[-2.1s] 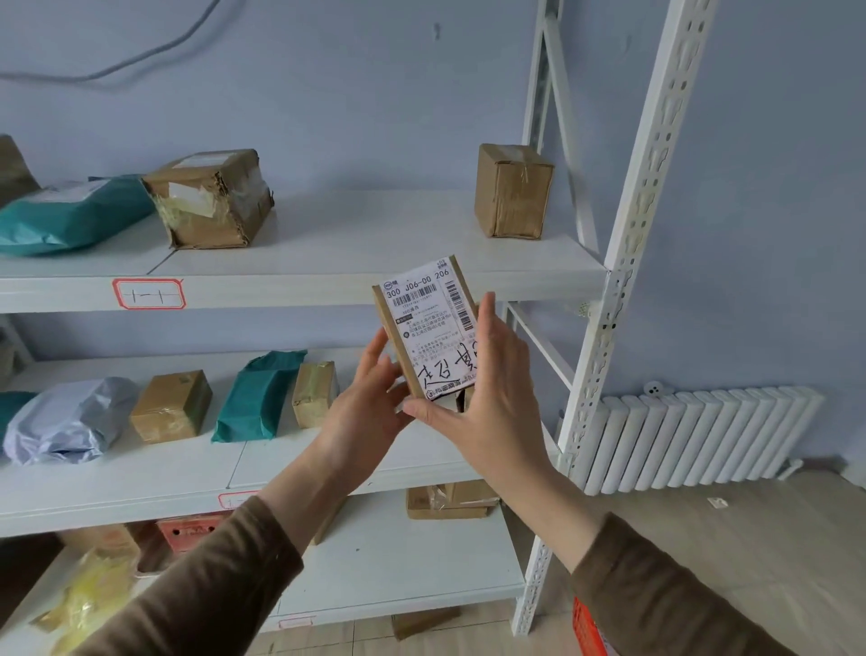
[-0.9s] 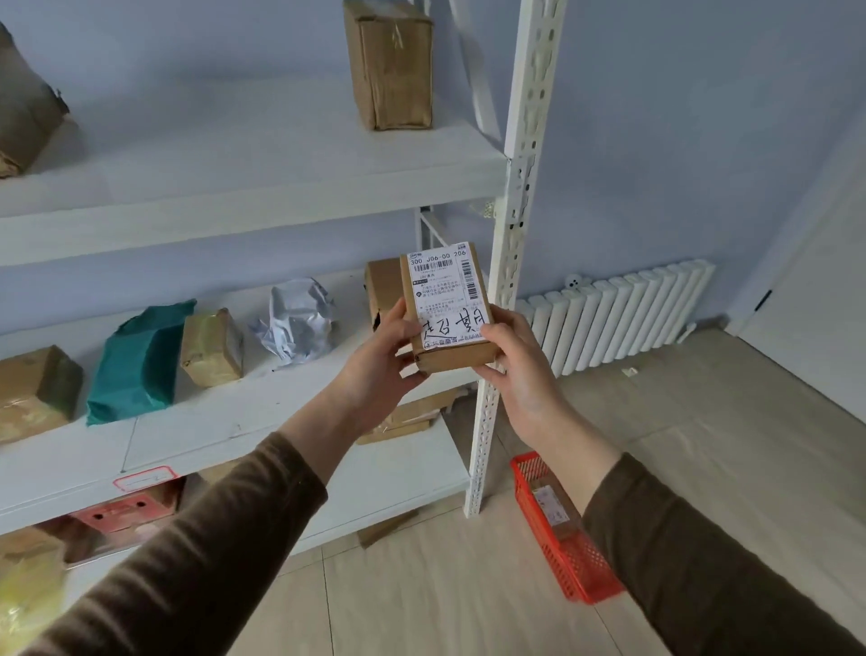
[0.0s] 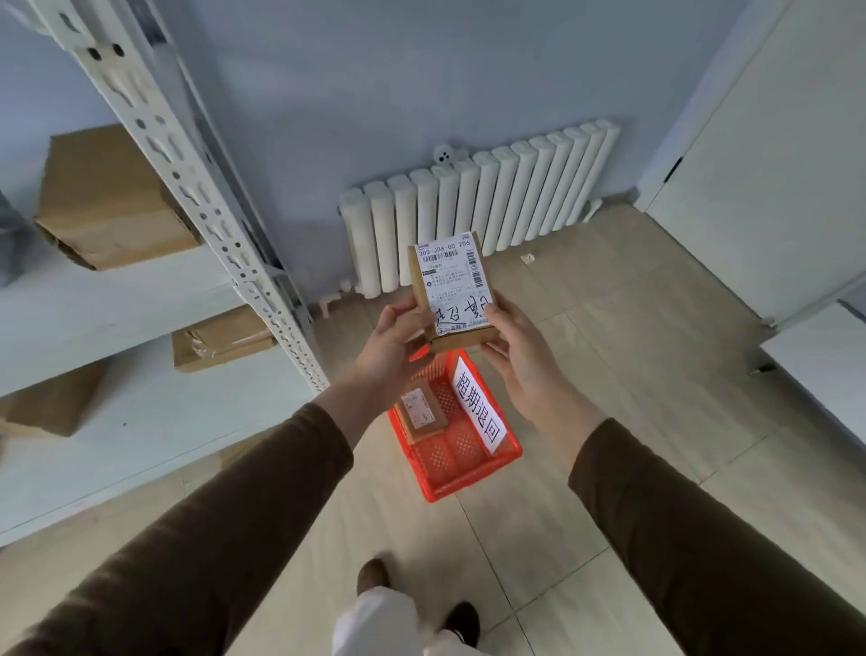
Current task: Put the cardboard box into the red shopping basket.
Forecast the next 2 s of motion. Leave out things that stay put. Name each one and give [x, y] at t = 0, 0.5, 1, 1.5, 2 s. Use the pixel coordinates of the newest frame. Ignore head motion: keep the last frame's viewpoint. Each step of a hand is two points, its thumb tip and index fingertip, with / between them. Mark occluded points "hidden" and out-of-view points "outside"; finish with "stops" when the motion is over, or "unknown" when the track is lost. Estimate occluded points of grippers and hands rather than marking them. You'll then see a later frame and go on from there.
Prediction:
small flat cardboard box with white label: [453, 291] [474, 310] [468, 357] [454, 391] [444, 390]
left hand: [436, 319]/[426, 311] [470, 330]/[451, 320] [471, 370]/[466, 376] [456, 401]/[466, 405] [447, 400]/[458, 405]
right hand: [485, 311]/[479, 299] [484, 322]/[483, 330] [480, 363]/[471, 374] [461, 396]/[459, 403] [454, 394]/[452, 405]

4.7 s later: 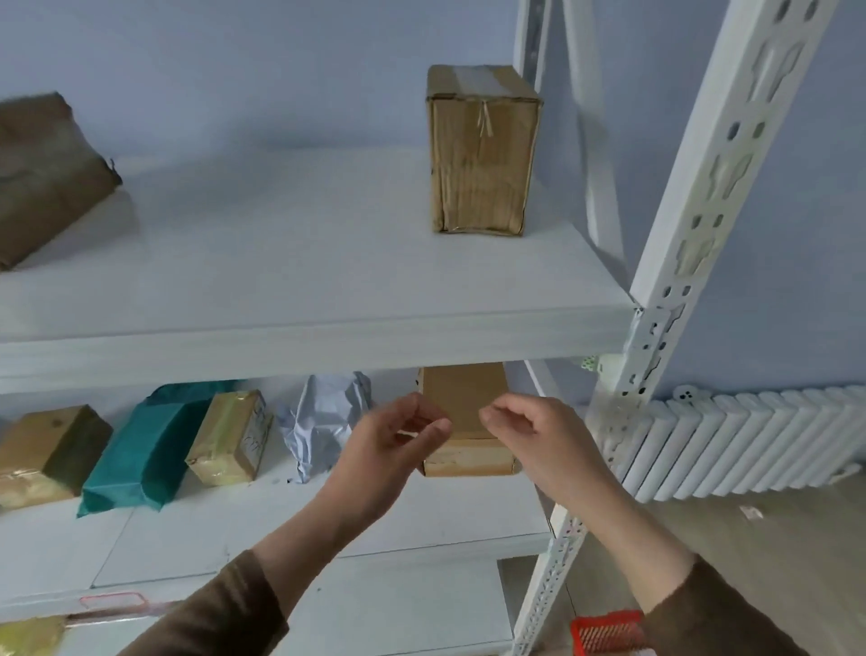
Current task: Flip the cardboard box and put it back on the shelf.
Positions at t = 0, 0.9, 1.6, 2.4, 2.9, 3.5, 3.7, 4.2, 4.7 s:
crumpled cardboard box: [482, 149] [438, 122] [340, 106] [397, 111] [264, 103] [193, 179] [192, 176] [192, 202] [192, 202]
left hand: [448, 421]/[449, 431] [390, 52]/[421, 102] [247, 162]/[305, 167] [328, 241]/[246, 83] [193, 144]/[238, 140] [123, 142]/[157, 152] [111, 125]/[141, 145] [272, 286]/[279, 227] [440, 448]/[451, 432]
right hand: [481, 405]/[486, 431] [460, 97]/[461, 97] [366, 150]/[383, 142] [413, 199]/[418, 140] [293, 36]/[304, 42] [229, 128]/[215, 161] [226, 119]/[220, 163] [368, 264]/[350, 258] [500, 421]/[492, 404]

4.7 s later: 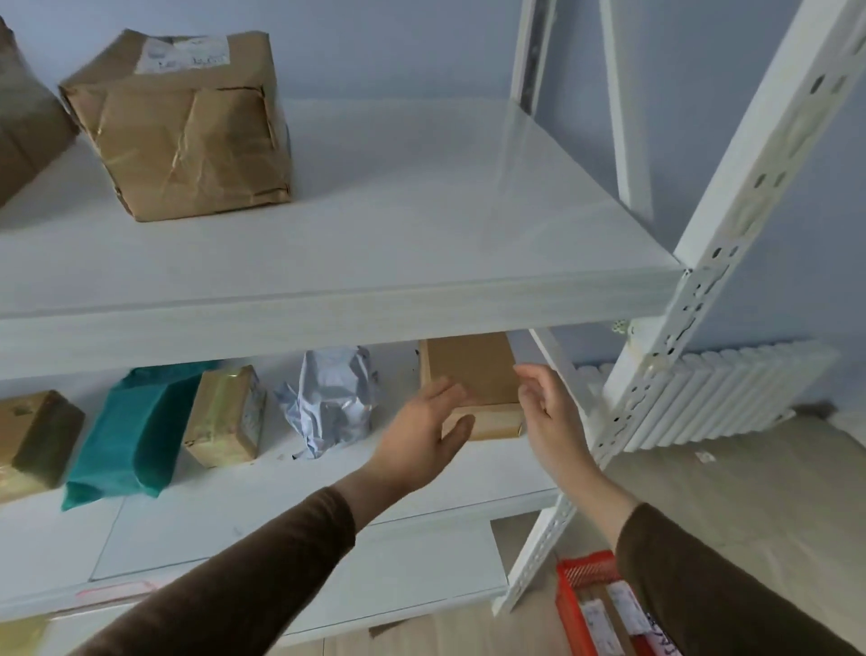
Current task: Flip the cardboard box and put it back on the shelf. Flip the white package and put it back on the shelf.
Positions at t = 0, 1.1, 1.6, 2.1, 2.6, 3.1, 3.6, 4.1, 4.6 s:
smooth brown cardboard box: [472, 381] [472, 465] [559, 599] [514, 594] [463, 584] [469, 555] [493, 441] [484, 383] [486, 382]
left hand: [471, 415]/[480, 398] [400, 431]/[424, 451] outside outside/[467, 654] [396, 599]/[433, 565] [397, 576]/[430, 555] [462, 476]/[501, 471] [469, 405]/[474, 385] [383, 377]/[364, 352]
right hand: [524, 386]/[514, 369] [524, 453]/[520, 453] outside/[582, 608] outside/[606, 640] outside outside/[548, 597] [524, 465]/[510, 462] [522, 401]/[507, 394] [430, 391]/[421, 358]

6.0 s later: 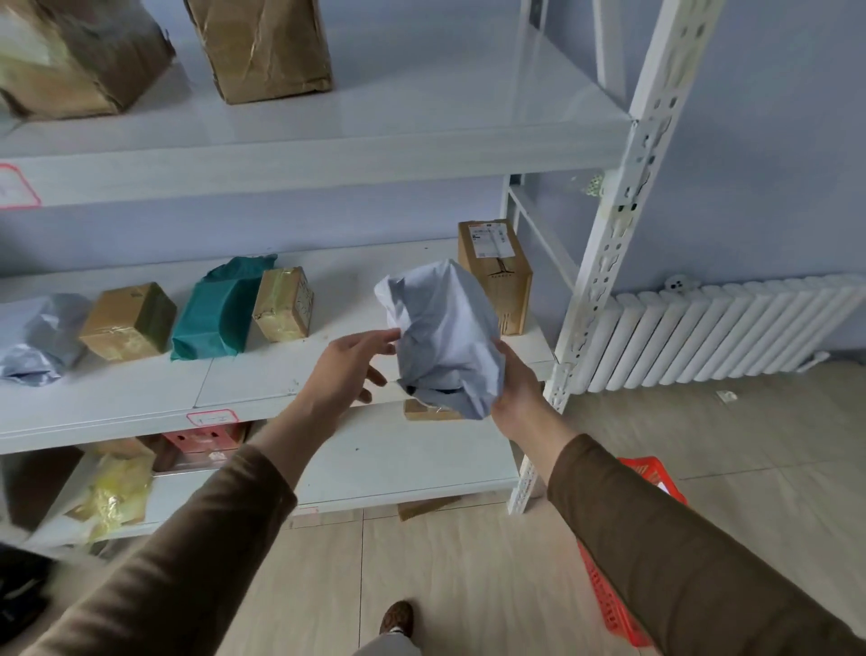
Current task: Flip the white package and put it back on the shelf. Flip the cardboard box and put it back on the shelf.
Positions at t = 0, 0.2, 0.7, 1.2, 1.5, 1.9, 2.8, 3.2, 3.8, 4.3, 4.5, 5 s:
white plastic package: [444, 335] [451, 346] [377, 330] [329, 332] [376, 318] [364, 306] [396, 290] stops
small yellow-taped cardboard box: [283, 303] [283, 303] [283, 303] [283, 303] [283, 303] [283, 303] [283, 303] [283, 303] [302, 322] [325, 359] [315, 372] [274, 358]
left hand: [380, 337]/[405, 333] [382, 334]/[421, 334] [340, 320]/[381, 332] [301, 317]/[366, 325] [326, 341]/[328, 327] [354, 319]/[349, 310] [378, 291]/[361, 287] [270, 297]/[252, 281] [269, 312]/[279, 316] [287, 394]/[298, 357] [281, 430]/[291, 398] [255, 376]/[280, 363]
right hand: [480, 347]/[468, 350] [480, 358]/[474, 364] [409, 328]/[411, 312] [345, 329]/[405, 284] [370, 340]/[414, 291] [362, 337]/[410, 279] [416, 298]/[440, 273] [296, 302]/[305, 284] [302, 291]/[312, 301] [369, 348]/[346, 346] [366, 393]/[349, 359] [265, 429]/[281, 377]

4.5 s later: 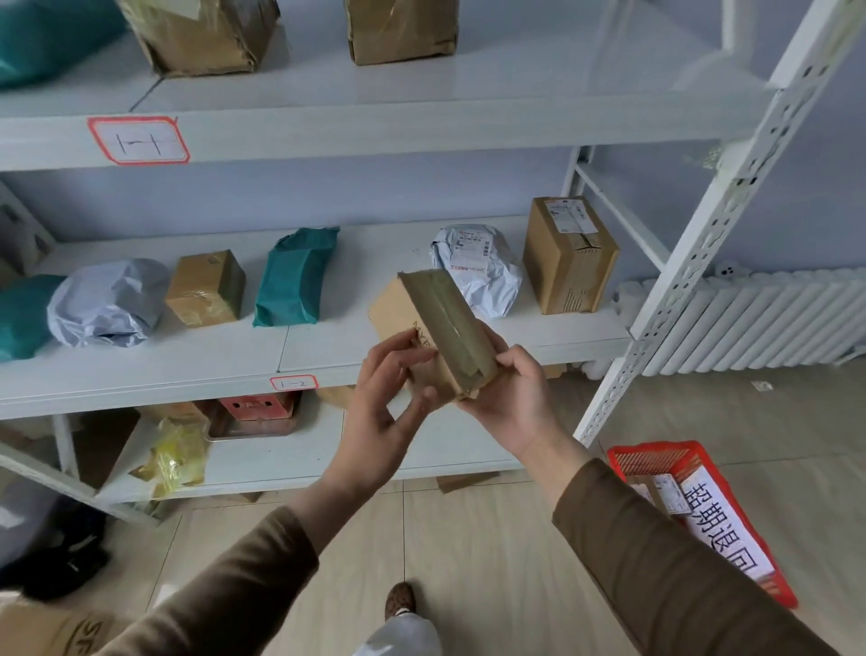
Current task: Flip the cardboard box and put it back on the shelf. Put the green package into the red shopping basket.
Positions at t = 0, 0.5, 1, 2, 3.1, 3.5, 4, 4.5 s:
small yellow-taped cardboard box: [434, 335] [402, 319] [392, 312] [383, 283] stops
green plastic package: [294, 277] [294, 277] [294, 277] [294, 277] [290, 270] [305, 270] [386, 338] [428, 383]
left hand: [432, 385]/[433, 356] [404, 333]/[407, 324] [410, 359]/[370, 307] [369, 283]/[375, 279] [269, 295]/[271, 294] [281, 316]/[276, 304] [374, 390]/[341, 369] [378, 354]/[383, 327]
right hand: [490, 357]/[466, 324] [411, 384]/[423, 336] [398, 375]/[447, 297] [394, 287]/[390, 294] [289, 294]/[296, 290] [318, 303]/[334, 307] [402, 388]/[418, 355] [454, 366]/[433, 381]

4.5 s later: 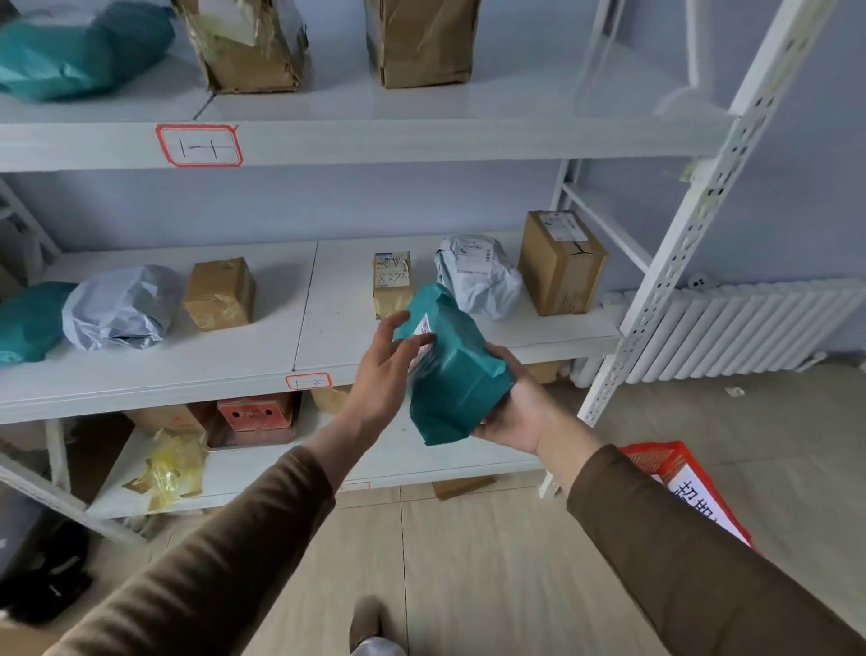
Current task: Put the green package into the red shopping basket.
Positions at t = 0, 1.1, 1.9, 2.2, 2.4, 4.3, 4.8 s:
green plastic package: [451, 365] [444, 325] [559, 371] [651, 419] [726, 450] [663, 546] [653, 546]
left hand: [414, 332]/[414, 311] [452, 384]/[429, 359] [552, 429]/[538, 404] [644, 475]/[621, 445] [729, 507]/[697, 475] [664, 567]/[656, 569] [654, 549]/[644, 566]
right hand: [478, 345]/[455, 364] [473, 380]/[475, 358] [578, 427]/[579, 417] [667, 481]/[674, 464] [753, 509]/[749, 493] [676, 559]/[674, 564] [663, 567]/[660, 565]

